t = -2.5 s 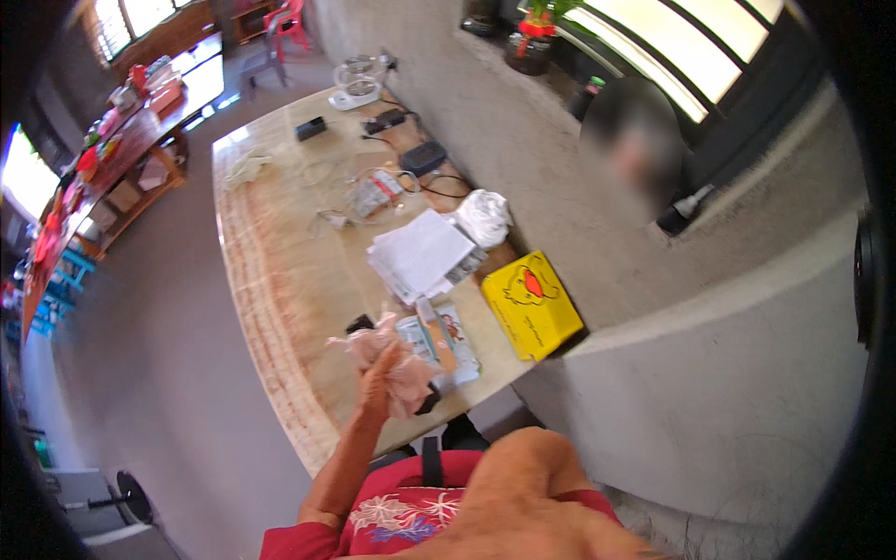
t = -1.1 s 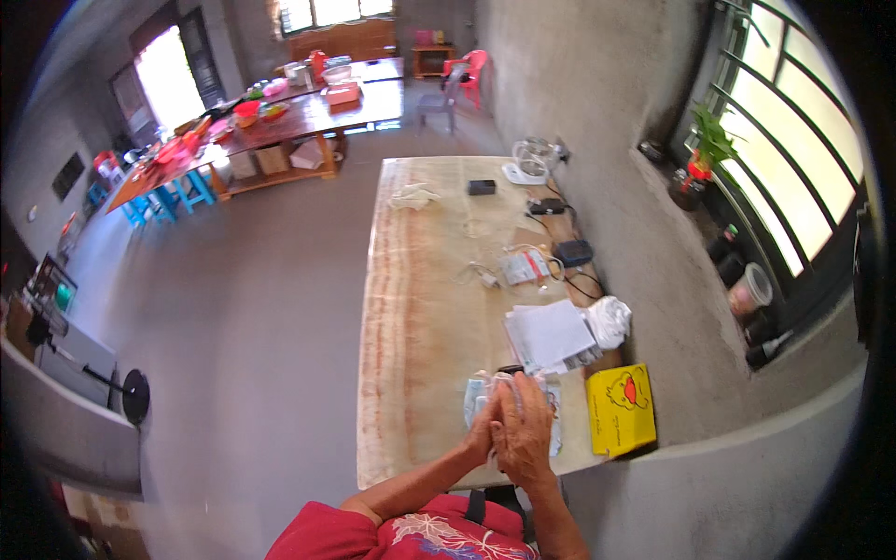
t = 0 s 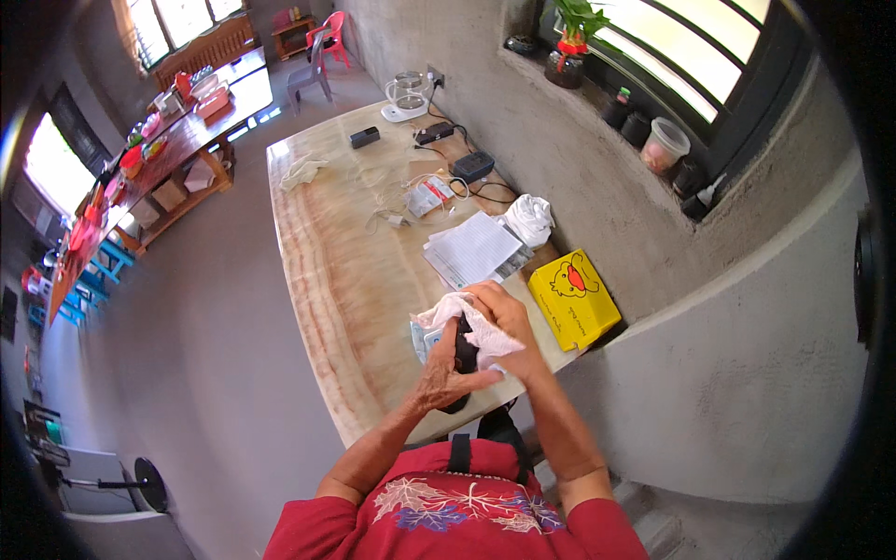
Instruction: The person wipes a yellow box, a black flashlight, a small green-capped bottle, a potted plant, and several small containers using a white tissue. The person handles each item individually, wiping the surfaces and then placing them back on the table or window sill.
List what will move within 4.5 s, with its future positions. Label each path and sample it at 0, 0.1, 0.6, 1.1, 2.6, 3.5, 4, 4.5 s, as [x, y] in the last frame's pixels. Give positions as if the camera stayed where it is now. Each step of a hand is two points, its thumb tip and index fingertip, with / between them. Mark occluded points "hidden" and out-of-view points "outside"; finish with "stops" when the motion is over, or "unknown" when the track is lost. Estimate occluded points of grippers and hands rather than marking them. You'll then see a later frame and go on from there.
white tissue: [473, 322] [475, 329] [488, 304] [431, 365] [502, 339] [482, 316] [505, 324] [493, 349]
black flashlight: [461, 358] [461, 351] [457, 351] [424, 316] [446, 361] [466, 375] [469, 364] [447, 363]
left hand: [491, 370]/[474, 313] [485, 373]/[472, 324] [476, 345]/[461, 323] [397, 296]/[431, 306] [390, 319]/[463, 330] [469, 411]/[474, 377] [465, 405]/[476, 361] [458, 390]/[448, 355]
right hand: [469, 305]/[462, 293] [464, 320]/[459, 305] [477, 290]/[461, 290] [442, 383]/[452, 351] [506, 340]/[505, 323] [480, 333]/[481, 318] [488, 331]/[498, 303] [485, 338]/[489, 323]

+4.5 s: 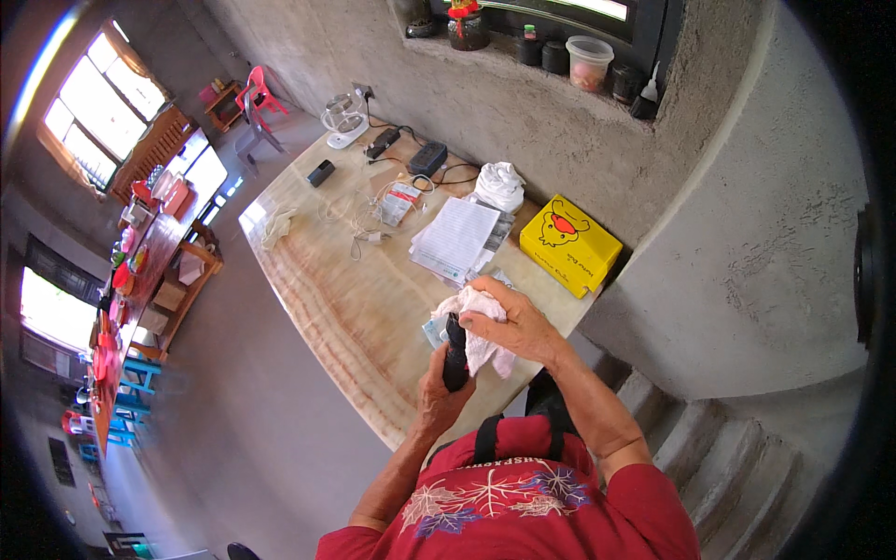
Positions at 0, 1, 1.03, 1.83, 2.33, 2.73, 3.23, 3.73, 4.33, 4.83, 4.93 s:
white tissue: [482, 325] [493, 382] [499, 390] [463, 391] [488, 346] [473, 359] [497, 291] [465, 320] [486, 276] [455, 368] [461, 355]
black flashlight: [455, 353] [463, 363] [468, 359] [490, 368] [504, 374] [463, 399] [475, 332] [445, 326] [466, 347] [446, 326] [444, 332]
left hand: [475, 375]/[453, 345] [479, 388]/[466, 354] [480, 388]/[468, 353] [464, 382]/[447, 357] [481, 393]/[462, 357] [486, 379]/[476, 346] [466, 351]/[472, 330] [432, 333]/[447, 334] [442, 352]/[472, 365] [433, 339]/[443, 335] [435, 343]/[444, 334]
right hand: [468, 317]/[469, 301] [507, 385]/[486, 356] [510, 389]/[488, 362] [488, 387]/[484, 358] [506, 359]/[500, 362] [493, 362]/[482, 333] [504, 285]/[468, 285] [468, 336]/[459, 314] [495, 273]/[466, 271] [471, 381]/[464, 356] [477, 368]/[472, 340]

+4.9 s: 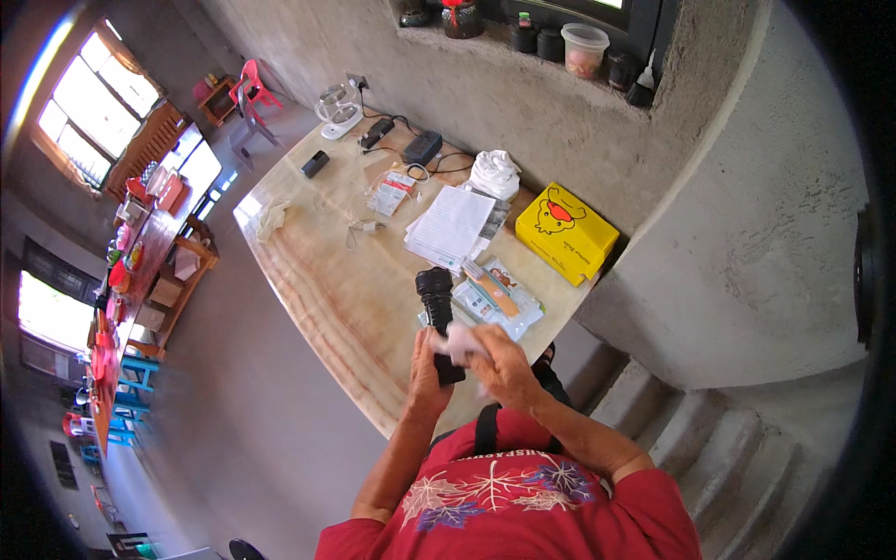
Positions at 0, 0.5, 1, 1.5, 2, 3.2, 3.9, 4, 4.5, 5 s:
white tissue: [456, 343] [443, 354] [496, 287] [576, 261] [601, 269] [596, 268] [600, 265] [598, 263] [592, 148] [529, 167]
black flashlight: [440, 319] [419, 307] [482, 257] [523, 204] [524, 193] [527, 181] stops
small green-capped bottle: [525, 21] [525, 21] [525, 21] [525, 21] [525, 21] [525, 21] [521, 21] [514, 19] [549, 111] [521, 160]
left hand: [430, 332]/[439, 322] [411, 321]/[444, 307] [479, 270]/[510, 266] [533, 221]/[517, 215] [528, 201]/[523, 196] [523, 68]/[501, 45] [528, 31]/[518, 25] [518, 29]/[508, 23] [553, 135]/[540, 119] [530, 189]/[519, 175]
right hand: [473, 356]/[468, 328] [447, 372]/[451, 328] [500, 301]/[500, 264] [583, 270]/[578, 249] [605, 276]/[602, 260] [602, 277]/[600, 258] [606, 274]/[601, 261] [605, 270]/[601, 259] [596, 146]/[591, 136] [532, 152]/[519, 151]

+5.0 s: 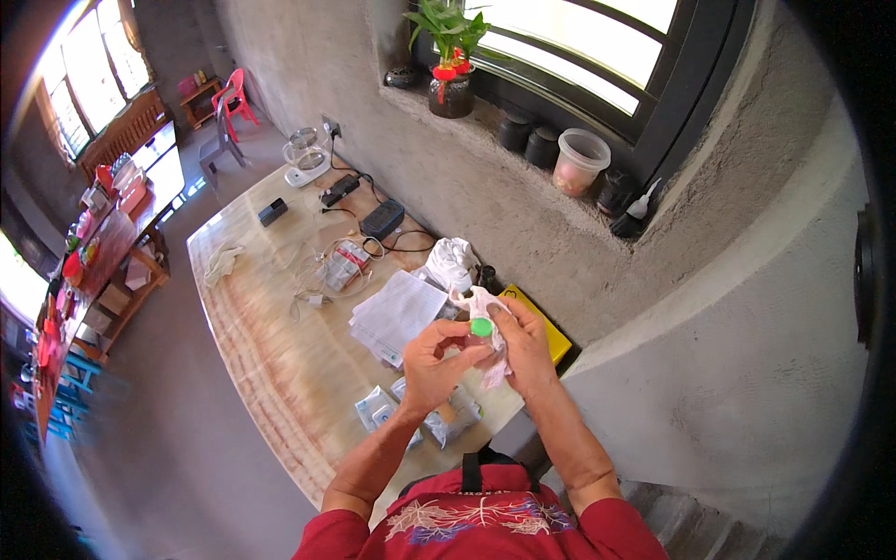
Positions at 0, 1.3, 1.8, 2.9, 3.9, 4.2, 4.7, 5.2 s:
white tissue: [487, 325] [500, 339] [459, 367] [497, 361] [508, 371] [498, 364] [512, 398] [498, 426]
small green-capped bottle: [479, 330] [488, 349] [450, 350] [491, 380] [482, 361] [487, 370] [510, 387] [491, 377]
left hand: [483, 349]/[474, 332] [475, 353]/[480, 327] [436, 357]/[438, 324] [482, 379]/[477, 359] [476, 369]/[471, 339] [481, 378]/[475, 352] [500, 391]/[495, 367] [484, 377]/[474, 357]
right hand: [493, 309]/[479, 302] [501, 329]/[495, 317] [467, 379]/[459, 363] [502, 385]/[503, 359] [520, 395]/[521, 368] [502, 389]/[502, 364] [514, 380]/[506, 364] [497, 392]/[480, 392]

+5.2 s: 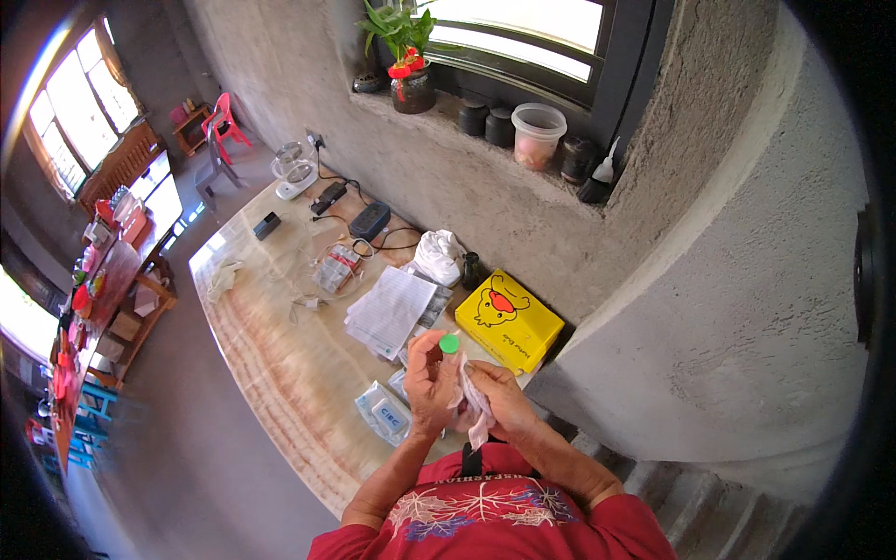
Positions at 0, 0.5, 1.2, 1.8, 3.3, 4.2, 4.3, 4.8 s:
white tissue: [475, 402] [491, 364] [516, 395] [545, 364] [529, 334] [408, 293] [398, 264] [432, 347]
small green-capped bottle: [449, 347] [473, 337] [494, 325] [501, 319] [501, 311] stops
potted plant in glass jar: [412, 87] [412, 87] [412, 87] [412, 87] [393, 96] [369, 316] [370, 321] [380, 337]
left hand: [454, 352]/[443, 333] [474, 349]/[466, 331] [500, 336]/[491, 329] [504, 333]/[495, 317] [413, 100]/[376, 89] [410, 360]/[383, 326] [411, 369]/[387, 330] [404, 391]/[383, 341]
right hand: [470, 368]/[454, 369] [498, 345]/[478, 349] [521, 396]/[517, 393] [548, 361]/[550, 363] [536, 348]/[528, 339] [425, 297]/[415, 281] [418, 283]/[408, 269] [407, 310]/[395, 277]

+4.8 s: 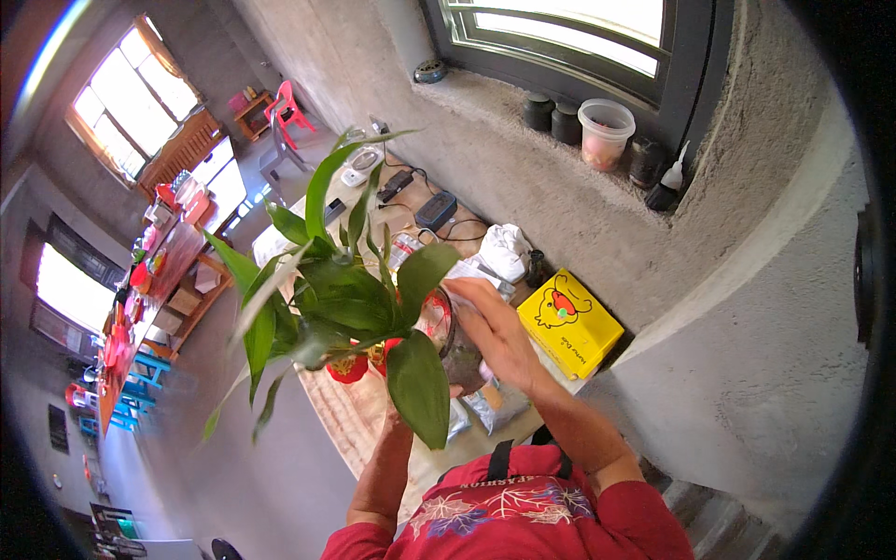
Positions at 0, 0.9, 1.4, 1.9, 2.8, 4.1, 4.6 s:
white tissue: [483, 357] [472, 299] [482, 309] [498, 356] [489, 318] hidden [499, 332]
left hand: [452, 393]/[437, 342] [442, 377]/[414, 326] [458, 385]/[432, 334] [460, 386]/[438, 343] [456, 392]/[438, 330] [444, 387]/[423, 329] [440, 370]/[411, 315]
right hand: [461, 318]/[451, 283] [481, 314]/[474, 291] [486, 321]/[484, 286] [495, 368]/[484, 346] [494, 325]/[482, 303] [462, 310]/[446, 298] [499, 342]/[498, 319]

